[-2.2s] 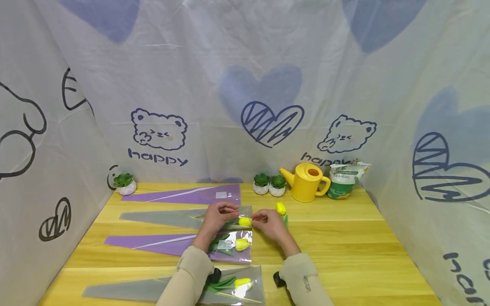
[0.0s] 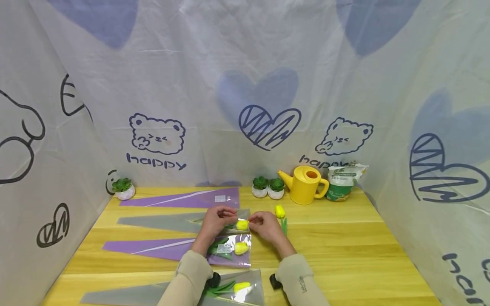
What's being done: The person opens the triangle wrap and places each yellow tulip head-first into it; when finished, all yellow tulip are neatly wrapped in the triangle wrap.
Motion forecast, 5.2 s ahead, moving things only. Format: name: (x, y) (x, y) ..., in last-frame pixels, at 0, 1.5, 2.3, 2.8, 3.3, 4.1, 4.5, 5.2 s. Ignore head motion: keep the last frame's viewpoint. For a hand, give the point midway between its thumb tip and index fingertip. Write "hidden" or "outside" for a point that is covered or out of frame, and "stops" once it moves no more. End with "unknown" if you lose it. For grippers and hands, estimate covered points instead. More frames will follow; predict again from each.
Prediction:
yellow tulip with green stem: (283, 221) (283, 221) (283, 221) (280, 245) (278, 241) stops
gray triangular flower wrap: (192, 223) (182, 221) (186, 224) stops
yellow tulip with green stem: (228, 227) (218, 229) stops
left hand: (236, 212) (218, 211) (211, 216) (209, 212) (218, 186) (229, 201) stops
right hand: (246, 219) (268, 215) (288, 239) (282, 248) stops

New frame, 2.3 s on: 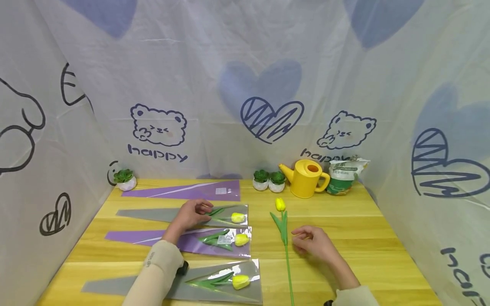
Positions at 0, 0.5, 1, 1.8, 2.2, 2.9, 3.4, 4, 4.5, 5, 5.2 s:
yellow tulip with green stem: (286, 236) (282, 237) (280, 232) (284, 232) (282, 231) (280, 231) (282, 231) (284, 231) (285, 228) (287, 205) (287, 199)
left hand: (212, 209) (210, 205) (219, 180) (230, 194) (231, 194) (230, 194) (229, 194) (227, 188) stops
right hand: (288, 232) (282, 241) (281, 242) (282, 244) (282, 245) (282, 244) (282, 244) (282, 244) (284, 242) (286, 218) (286, 210)

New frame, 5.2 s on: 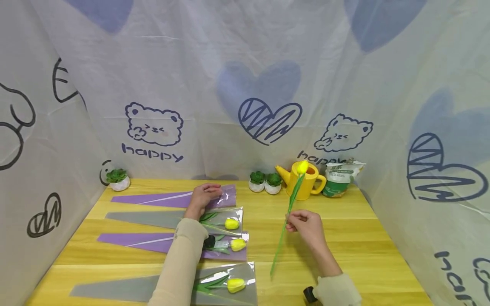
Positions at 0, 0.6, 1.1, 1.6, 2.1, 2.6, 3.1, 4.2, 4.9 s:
yellow tulip with green stem: (291, 205) (293, 194) (293, 185) (290, 186) (290, 187) (273, 189) (258, 190) (255, 192) (255, 198)
right hand: (283, 212) (278, 199) (280, 187) (272, 186) (273, 185) (256, 189) (244, 191) (240, 193) (241, 198)

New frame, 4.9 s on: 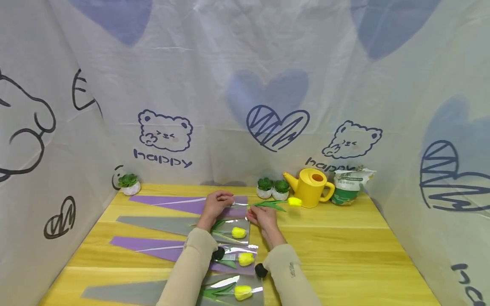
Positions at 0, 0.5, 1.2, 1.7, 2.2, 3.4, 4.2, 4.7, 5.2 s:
yellow tulip with green stem: (262, 204) (259, 209) (260, 210) (261, 212) (261, 212) (261, 212) (250, 208) (246, 209) (247, 211)
purple triangular flower wrap: (196, 205) (197, 205) (197, 205) (197, 204) (197, 205) (197, 205) (201, 206) (207, 206) (207, 207)
right hand: (248, 204) (259, 204) (283, 203) (280, 209) (280, 210) (279, 209) (268, 204) (262, 205) (268, 205)

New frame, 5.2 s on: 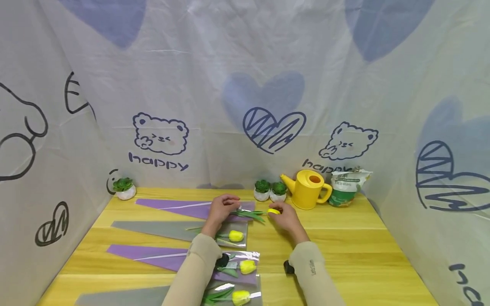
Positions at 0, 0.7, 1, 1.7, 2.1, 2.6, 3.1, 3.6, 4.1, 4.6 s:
right hand: (266, 207) (263, 208) (263, 208) (260, 207) (260, 208) (260, 209) (258, 204) (255, 202) (252, 201) (248, 202)

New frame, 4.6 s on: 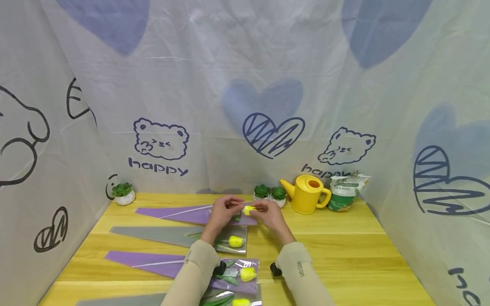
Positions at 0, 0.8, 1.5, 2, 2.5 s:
yellow tulip with green stem: (237, 214) (238, 213) (226, 215) (221, 214) (218, 215)
left hand: (242, 201) (242, 200) (230, 202) (207, 208) (204, 213)

